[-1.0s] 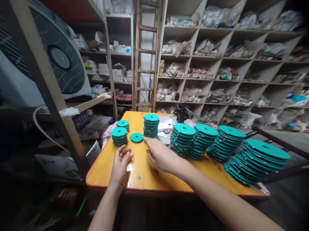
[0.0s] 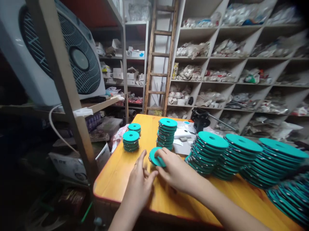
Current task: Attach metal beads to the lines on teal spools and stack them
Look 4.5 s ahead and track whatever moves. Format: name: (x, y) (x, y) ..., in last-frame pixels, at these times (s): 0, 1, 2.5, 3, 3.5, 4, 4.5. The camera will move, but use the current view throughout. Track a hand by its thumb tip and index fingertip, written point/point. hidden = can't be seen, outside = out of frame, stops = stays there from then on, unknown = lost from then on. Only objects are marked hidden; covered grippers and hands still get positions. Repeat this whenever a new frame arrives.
teal spool with line: (157, 157) (208, 192) (209, 191) (208, 190) stops
right hand: (160, 166)/(158, 163) (195, 202)/(194, 206) (194, 196)/(194, 201) (191, 195)/(191, 200) (192, 195)/(192, 201) (193, 195)/(191, 203) (196, 201)/(190, 199)

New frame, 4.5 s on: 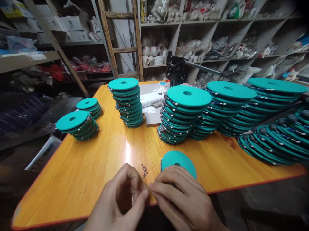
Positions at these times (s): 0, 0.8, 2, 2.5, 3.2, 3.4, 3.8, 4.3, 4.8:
teal spool with line: (178, 166) (173, 168) (174, 172) (176, 171) (176, 170) (177, 171) (177, 171) (176, 169) (179, 171)
left hand: (146, 185)/(138, 194) (153, 189)/(136, 190) (165, 187)/(170, 189) (167, 185)/(170, 191) (168, 184)/(170, 190) (168, 184)/(170, 189) (168, 186)/(170, 190) (168, 186)/(168, 193) (160, 195)/(168, 209)
right hand: (161, 190)/(152, 192) (165, 186)/(159, 195) (179, 180)/(177, 190) (182, 188)/(177, 194) (182, 190)/(176, 196) (181, 191)/(176, 195) (180, 189)/(175, 193) (180, 187)/(174, 197) (185, 196)/(178, 202)

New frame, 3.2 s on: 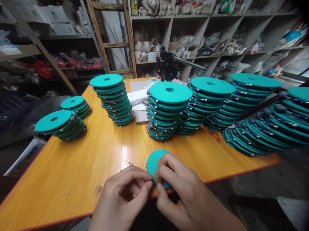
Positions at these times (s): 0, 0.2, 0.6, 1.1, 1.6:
left hand: (151, 181)/(154, 186) (152, 181)/(154, 185) (152, 182)/(155, 186) (152, 182)/(153, 189) (143, 192)/(150, 205)

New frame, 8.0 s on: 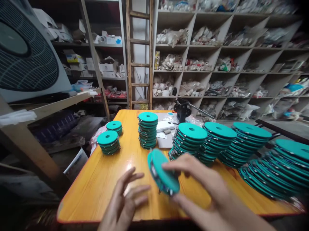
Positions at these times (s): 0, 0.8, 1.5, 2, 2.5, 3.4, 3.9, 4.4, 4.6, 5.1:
teal spool with line: (163, 172) (157, 161) (153, 156) stops
teal spool with line: (107, 137) (107, 137) (107, 146) (182, 193) (188, 193) (189, 189) (187, 187) stops
left hand: (127, 190)/(134, 171) (111, 169)/(111, 163) (82, 172)/(100, 164) (159, 205)/(160, 215) (164, 210)/(170, 217) (157, 193)/(157, 198) (168, 198)/(164, 198) (167, 199)/(164, 201) (167, 200)/(165, 203) (165, 199)/(163, 199)
right hand: (174, 189)/(165, 167) (130, 150)/(124, 143) (109, 155)/(105, 151) (197, 214)/(177, 201) (180, 208)/(174, 209) (181, 202)/(179, 209) (177, 200)/(176, 208) stops

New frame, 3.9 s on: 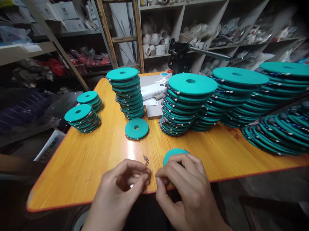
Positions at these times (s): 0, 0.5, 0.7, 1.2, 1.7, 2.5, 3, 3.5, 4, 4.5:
teal spool with line: (177, 161) (176, 160) (176, 161) (176, 161) (175, 162) (179, 169) (178, 167) stops
left hand: (152, 176)/(148, 174) (151, 176)/(148, 177) (150, 178)/(149, 180) (148, 176)/(146, 176) (148, 176)/(145, 172) (167, 183)/(174, 184) (164, 179)/(170, 184) (165, 179)/(170, 183) (165, 180)/(172, 185) (167, 183)/(170, 188)
right hand: (162, 177)/(161, 186) (161, 176)/(161, 184) (161, 176)/(161, 184) (160, 177)/(162, 186) (156, 180)/(150, 173) (176, 178)/(171, 183) (181, 179)/(177, 189) (178, 178)/(177, 189) (177, 184)/(177, 189) (181, 181)/(173, 185)

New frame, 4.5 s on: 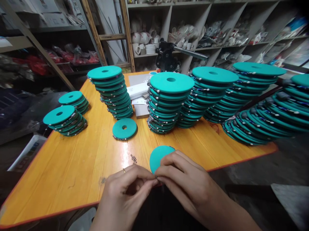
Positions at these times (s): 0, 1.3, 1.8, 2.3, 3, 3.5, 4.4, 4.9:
teal spool with line: (164, 162) outside outside outside outside outside outside outside
right hand: (165, 177)/(158, 182) outside/(144, 218) outside outside outside outside outside outside

